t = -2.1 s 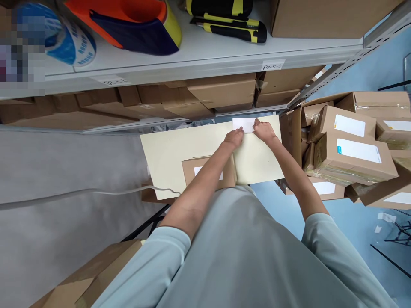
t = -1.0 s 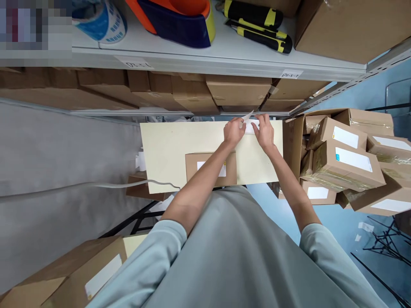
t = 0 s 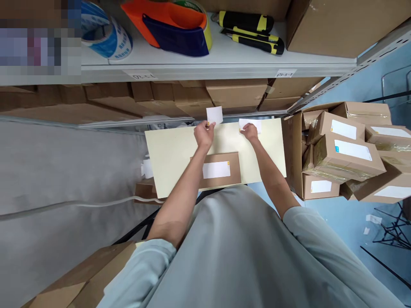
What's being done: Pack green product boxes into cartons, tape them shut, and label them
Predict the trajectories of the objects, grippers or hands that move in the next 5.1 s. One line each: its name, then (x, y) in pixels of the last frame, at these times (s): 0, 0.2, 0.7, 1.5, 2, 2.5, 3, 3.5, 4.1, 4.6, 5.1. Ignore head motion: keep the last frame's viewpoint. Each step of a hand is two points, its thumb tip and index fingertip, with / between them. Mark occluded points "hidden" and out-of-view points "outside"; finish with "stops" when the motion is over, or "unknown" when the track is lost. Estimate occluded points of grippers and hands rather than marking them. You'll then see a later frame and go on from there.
white shipping label: (215, 115) (213, 123) (226, 181) (240, 212) (238, 214) (238, 215) (228, 220) (229, 208) (188, 206) (120, 193) (106, 206)
left hand: (215, 124)/(212, 129) (209, 132)/(206, 137) (223, 190)/(219, 187) (220, 216)/(221, 212) (219, 218)/(219, 216) (227, 226)/(224, 225) (233, 220)/(232, 217) (231, 212)/(229, 214) (190, 212)/(192, 210) (84, 199)/(91, 201) unknown
right hand: (239, 131)/(243, 130) (240, 130)/(243, 130) (233, 172)/(234, 173) (239, 210)/(245, 204) (237, 214)/(244, 207) (232, 211)/(236, 200) (233, 231)/(233, 218) (236, 215)/(237, 209) (188, 218)/(197, 211) (128, 205)/(146, 201) (99, 217)/(126, 210)

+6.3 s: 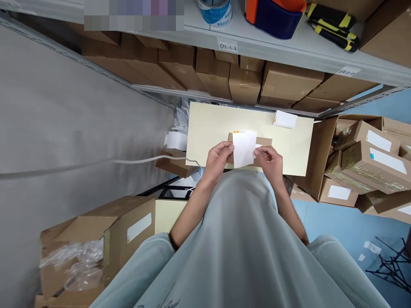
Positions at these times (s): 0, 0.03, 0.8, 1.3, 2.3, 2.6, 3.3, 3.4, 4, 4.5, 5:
small brown cardboard carton: (250, 150) (250, 150) (250, 150) (248, 150) (244, 140) stops
white shipping label: (244, 149) (245, 149) (256, 140) (264, 128) (247, 144) (246, 142) stops
left hand: (236, 145)/(233, 149) (237, 146)/(234, 149) (237, 158)/(230, 150) (241, 164)/(237, 167) (240, 144)/(240, 148) (240, 143)/(238, 147) (238, 142)/(238, 146) (238, 142)/(238, 146) (238, 142)/(239, 145) (241, 144)/(239, 145) (240, 155)/(237, 148)
right hand: (255, 150)/(256, 152) (255, 150)/(256, 152) (265, 140)/(266, 143) (269, 128)/(271, 131) (256, 145)/(256, 148) (254, 142)/(255, 146) (253, 141)/(253, 144) (253, 141)/(253, 145) (254, 142)/(252, 145) (252, 140)/(254, 142) (250, 153)/(254, 146)

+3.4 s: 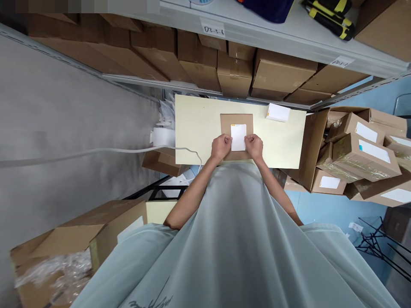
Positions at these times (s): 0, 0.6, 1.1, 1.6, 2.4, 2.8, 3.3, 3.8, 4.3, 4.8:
small brown cardboard carton: (237, 136) (237, 136) (237, 136) (237, 136) (237, 136) (237, 136) (237, 136) (234, 139) (224, 127) (231, 126)
white shipping label: (238, 137) (239, 137) (239, 137) (239, 136) (239, 137) (237, 137) (237, 137) (235, 138) (223, 124) (231, 124)
left hand: (231, 138)/(231, 142) (231, 138)/(232, 142) (234, 140)/(232, 141) (233, 152)/(230, 144) (235, 136)/(230, 141) (237, 141)/(229, 143) (232, 141)/(229, 143) (228, 152)/(229, 145) (234, 140)/(234, 139) (244, 37)/(249, 11)
right hand: (246, 137)/(246, 140) (247, 138)/(246, 141) (245, 135)/(248, 138) (243, 149)/(247, 141) (245, 137)/(249, 140) (240, 142)/(247, 140) (244, 134)/(246, 138) (239, 145)/(241, 141) (222, 119)/(224, 118) (251, 21)/(257, 8)

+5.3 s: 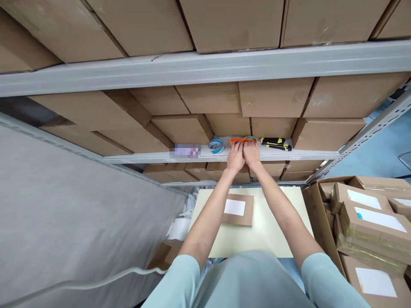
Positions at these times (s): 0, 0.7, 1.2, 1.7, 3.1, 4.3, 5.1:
small brown cardboard carton: (236, 210) (236, 210) (236, 210) (236, 210) (236, 210) (244, 214) (245, 222)
white shipping label: (234, 207) (234, 207) (234, 207) (234, 207) (234, 207) (242, 212) (244, 221)
orange and blue tape dispenser: (241, 143) (256, 230) (259, 237) (265, 240) (277, 220) (272, 239) (272, 219)
left hand: (241, 154)/(244, 142) (237, 226)/(240, 220) (244, 230)/(246, 225) (248, 239)/(248, 241) (244, 224)/(242, 224) (262, 219)/(261, 210) (263, 242)/(264, 227)
right hand: (247, 146)/(245, 146) (253, 239)/(259, 235) (257, 248)/(263, 245) (263, 251)/(268, 248) (275, 227)/(277, 220) (271, 246)/(273, 240) (276, 221)/(274, 217)

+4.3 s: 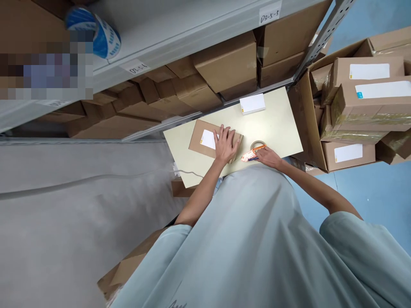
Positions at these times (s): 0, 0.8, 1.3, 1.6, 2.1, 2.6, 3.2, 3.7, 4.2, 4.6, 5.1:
small brown cardboard carton: (215, 141) (220, 149) (207, 152) (214, 148) (216, 154) (211, 156) (202, 156) (204, 155) (211, 153) (206, 156) (183, 172)
white shipping label: (211, 139) (218, 148) (206, 149) (214, 145) (218, 152) (216, 156) (196, 153) (199, 151) (207, 150) (205, 150) (182, 170)
orange and blue tape dispenser: (254, 153) (251, 136) (239, 155) (239, 158) (273, 137) (246, 144) (233, 164) (261, 138) (239, 141) (240, 116) (163, 16)
left hand: (238, 140)/(236, 131) (244, 159)/(243, 146) (219, 148)/(192, 147) (228, 152)/(204, 135) (229, 164)/(212, 140) (222, 172)/(219, 144) (207, 143)/(188, 154) (219, 151)/(194, 149) (228, 152)/(204, 145) (220, 149)/(206, 144) (104, 47)/(87, 22)
right hand: (254, 159)/(256, 153) (255, 137)/(254, 133) (244, 157)/(241, 155) (242, 163)/(241, 158) (273, 144)/(274, 137) (248, 152)/(249, 146) (239, 165)/(234, 164) (261, 147)/(264, 139) (238, 146)/(242, 143) (235, 125)/(244, 119) (146, 35)/(156, 13)

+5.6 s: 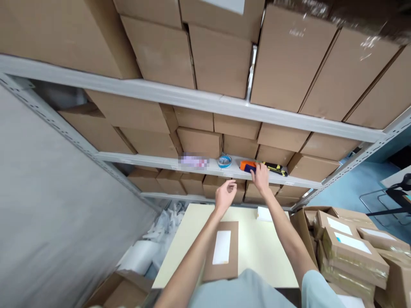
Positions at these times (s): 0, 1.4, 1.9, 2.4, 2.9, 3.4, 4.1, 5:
small brown cardboard carton: (222, 250) (242, 237) (242, 229) (241, 230) (243, 230) (244, 232) (231, 253) (228, 261)
white shipping label: (222, 247) (242, 223) hidden hidden hidden hidden hidden hidden
left hand: (234, 187)/(236, 183) (223, 235)/(223, 236) (244, 228)/(233, 217) (257, 248)/(256, 231) (228, 240)/(215, 232) (233, 235)/(220, 229) (215, 246)/(214, 240) (215, 245)/(213, 244)
right hand: (252, 172)/(255, 166) (261, 227)/(259, 231) (260, 224)/(258, 223) (261, 225)/(259, 224) (261, 225)/(258, 224) (247, 234)/(259, 225) (253, 242)/(254, 241) (251, 246)/(250, 250)

